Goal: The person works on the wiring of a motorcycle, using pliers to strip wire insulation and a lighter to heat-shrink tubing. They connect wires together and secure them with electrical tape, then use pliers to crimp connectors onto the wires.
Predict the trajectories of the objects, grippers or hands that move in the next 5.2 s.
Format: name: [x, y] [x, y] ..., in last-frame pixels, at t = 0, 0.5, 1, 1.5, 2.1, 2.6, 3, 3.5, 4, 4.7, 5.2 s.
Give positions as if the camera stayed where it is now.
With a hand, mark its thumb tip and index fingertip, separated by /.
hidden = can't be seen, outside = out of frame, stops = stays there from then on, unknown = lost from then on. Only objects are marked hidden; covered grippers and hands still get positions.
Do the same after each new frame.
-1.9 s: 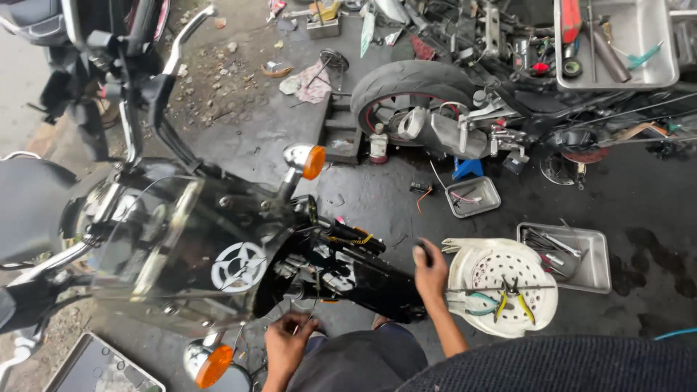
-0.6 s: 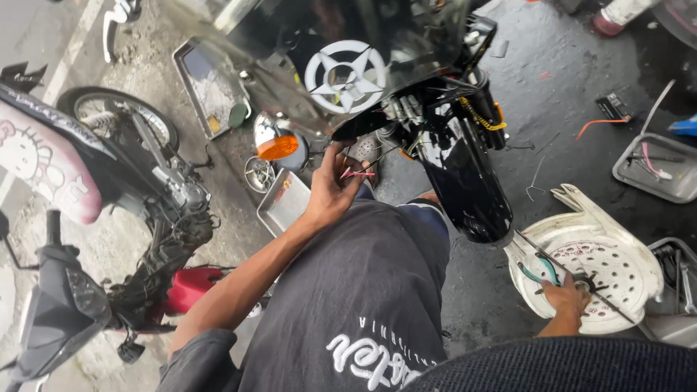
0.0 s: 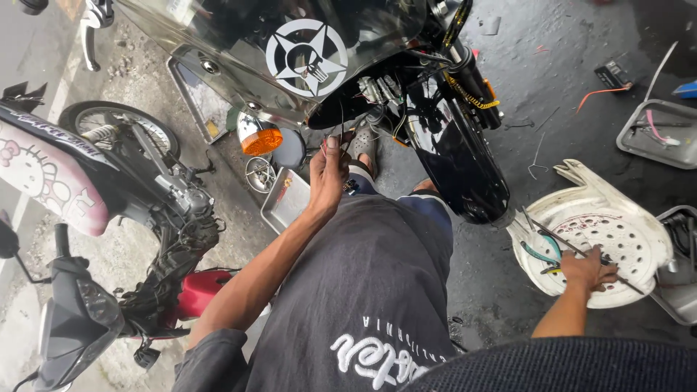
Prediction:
yellow-handled wire stripper: [558, 265] [558, 265] [558, 265] [558, 265] [558, 265] [558, 265] [558, 265] [558, 265] [558, 265] [558, 265] [581, 278]
wire harness with blue connector: [344, 158] [354, 156] [348, 156] [338, 163] [355, 163] [356, 162] [352, 142] [353, 147] [368, 152] [342, 170] [342, 177]
black electrical tape roll with green core: [588, 259] [592, 264] [592, 264] [592, 264] [592, 264] [592, 264] [592, 264] [592, 264] [592, 264] [612, 271] [610, 234]
left hand: [332, 141]/[352, 143] [338, 133]/[369, 153] [351, 172]/[361, 158] [343, 163]/[355, 160] [356, 161]/[367, 151] [358, 161]/[351, 128] [353, 140]/[361, 139] [352, 136]/[359, 142] [368, 143]/[369, 146] [346, 143]/[346, 146] [345, 147]/[340, 155]
right hand: [565, 243]/[601, 236] [374, 182]/[385, 154] [359, 177]/[360, 181] [376, 155]/[380, 145] [375, 119]/[379, 129] [365, 110]/[364, 114] [370, 105]/[375, 119] [382, 107]/[383, 105] [376, 147]/[390, 136] [595, 257]/[647, 273] [607, 241]/[670, 255]

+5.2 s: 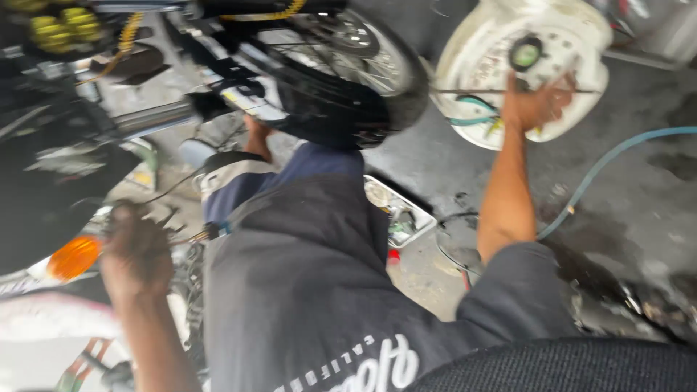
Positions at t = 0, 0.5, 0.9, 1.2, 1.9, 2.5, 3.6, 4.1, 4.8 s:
yellow-handled wire stripper: [503, 122] [508, 134] [307, 177] [189, 183] [173, 190] [154, 177] [170, 214] [168, 219] [165, 220]
wire harness with blue connector: [163, 229] [146, 222] [138, 225] [119, 231] [120, 228] [84, 228] [102, 229] [109, 224] [98, 232]
left hand: [125, 210]/[132, 218] [120, 197]/[131, 192] [114, 202]/[126, 193] [110, 213]/[124, 202] [120, 204]/[138, 191] [108, 233]/[64, 235] [119, 237]/[115, 228] [127, 233]/[126, 223] [114, 239]/[115, 233]
right hand: [509, 64]/[578, 39] [496, 113]/[519, 117] [301, 199]/[276, 184] [179, 208]/[149, 188] [145, 205]/[142, 182] [146, 192]/[135, 169] [171, 235]/[164, 221] [166, 233]/[156, 220] [162, 238]/[155, 224]

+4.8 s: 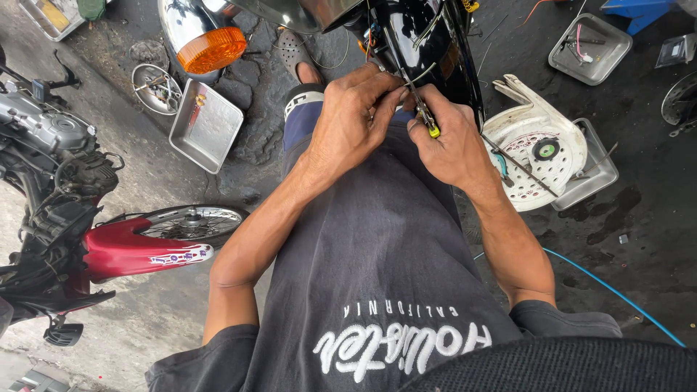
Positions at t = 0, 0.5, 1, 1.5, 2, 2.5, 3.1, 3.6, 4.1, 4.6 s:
yellow-handled wire stripper: [420, 107] [422, 110] [427, 91] [498, 107] [478, 91] [479, 94] [464, 114] [485, 112] stops
wire harness with blue connector: [383, 72] [381, 67] [388, 90] [379, 88] [383, 91] stops
left hand: [402, 91]/[404, 86] [416, 112]/[398, 103] [420, 109]/[395, 123] [400, 113]/[394, 114] [406, 122]/[411, 114] [406, 120]/[412, 110] [408, 114]/[413, 99] stops
right hand: [414, 120]/[411, 103] [416, 124]/[412, 110] [419, 108]/[422, 98] [469, 104]/[504, 59] [433, 95]/[454, 57] [437, 98]/[459, 57] [425, 126]/[440, 87] [449, 120]/[469, 85] [447, 124]/[467, 84] [443, 126]/[464, 80]

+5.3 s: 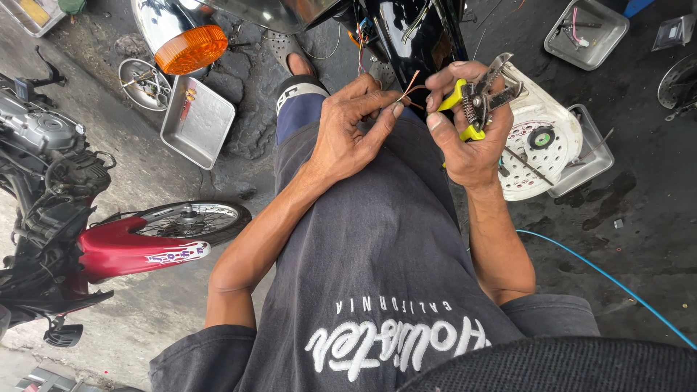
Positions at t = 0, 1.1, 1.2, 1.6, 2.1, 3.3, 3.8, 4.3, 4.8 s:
yellow-handled wire stripper: [474, 102] [464, 105] [461, 107] [468, 109] [486, 103] [421, 135] [430, 136] stops
wire harness with blue connector: [372, 85] [375, 86] [377, 88] [376, 89] [380, 88] [387, 103] stops
left hand: [398, 109]/[403, 96] [408, 111]/[413, 88] [409, 117]/[416, 84] [410, 111]/[415, 101] [406, 111]/[408, 98] [413, 134]/[413, 123] [416, 135]/[421, 125] [412, 124]/[423, 114] [411, 126]/[422, 115]
right hand: [431, 116]/[452, 79] [419, 105]/[438, 80] [422, 106]/[437, 83] [430, 107]/[445, 88] [448, 99]/[463, 81] [412, 122]/[420, 111] [407, 128]/[424, 113] [408, 123]/[423, 110] [410, 122]/[422, 111]

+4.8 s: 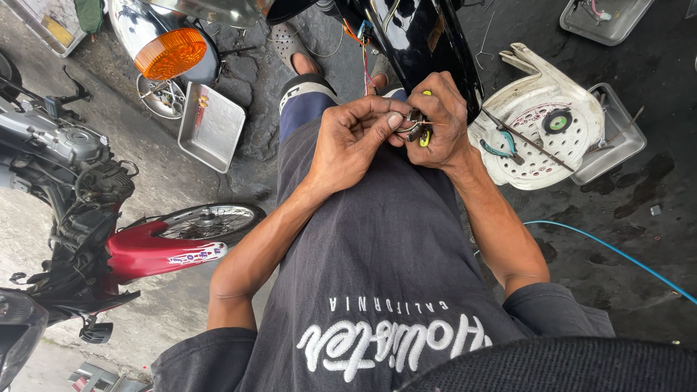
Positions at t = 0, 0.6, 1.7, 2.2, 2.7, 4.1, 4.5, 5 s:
yellow-handled wire stripper: [417, 124] [417, 124] [483, 107] [485, 107] [478, 106] [469, 102] [475, 104] [475, 114]
wire harness with blue connector: [369, 96] [369, 96] [369, 92] [369, 92] [367, 93] [366, 99] [365, 99] [358, 80]
left hand: [394, 119]/[407, 108] [401, 125]/[406, 111] [399, 123]/[400, 111] [398, 121]/[399, 110] [401, 125]/[403, 109] [404, 134]/[407, 119] [403, 127]/[406, 119] [386, 105]/[389, 95]
right hand: [398, 115]/[409, 103] [401, 114]/[408, 104] [449, 122]/[467, 100] [443, 123]/[463, 100] [440, 116]/[456, 99] [430, 118]/[446, 103] [434, 121]/[453, 106] [437, 128]/[453, 113]

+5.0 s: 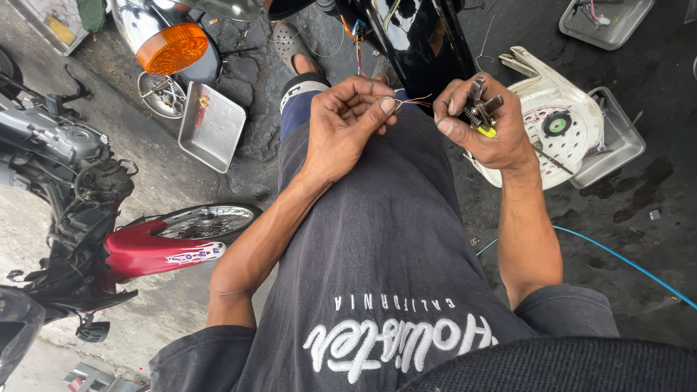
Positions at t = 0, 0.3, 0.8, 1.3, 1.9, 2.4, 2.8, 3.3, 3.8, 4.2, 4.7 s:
yellow-handled wire stripper: [478, 113] [416, 128] [415, 126] [501, 125] [518, 146] stops
wire harness with blue connector: [362, 78] [374, 84] [376, 89] [375, 94] [358, 97] [352, 100] [317, 103] [315, 100] [306, 89] [313, 92] [323, 92]
short black heat-shrink tube: hidden hidden hidden [529, 160] [549, 150] [407, 136] [376, 139] [354, 134] hidden hidden hidden
left hand: [389, 103]/[392, 94] [401, 114]/[401, 106] [404, 122]/[401, 115] [397, 131]/[396, 124] [380, 118]/[384, 124] [376, 124]/[385, 125] [350, 149]/[353, 139] [345, 147]/[341, 130] [345, 132]/[344, 124] [347, 137]/[348, 128] [358, 142]/[362, 130]
right hand: [440, 127]/[456, 112] [403, 131]/[413, 107] [399, 115]/[413, 105] [541, 113]/[533, 110] [546, 139]/[568, 160] [381, 139]/[380, 139] [385, 131]/[392, 136] [374, 133]/[378, 144] [356, 126]/[360, 115] [375, 125]/[376, 129] [381, 126]/[379, 148]

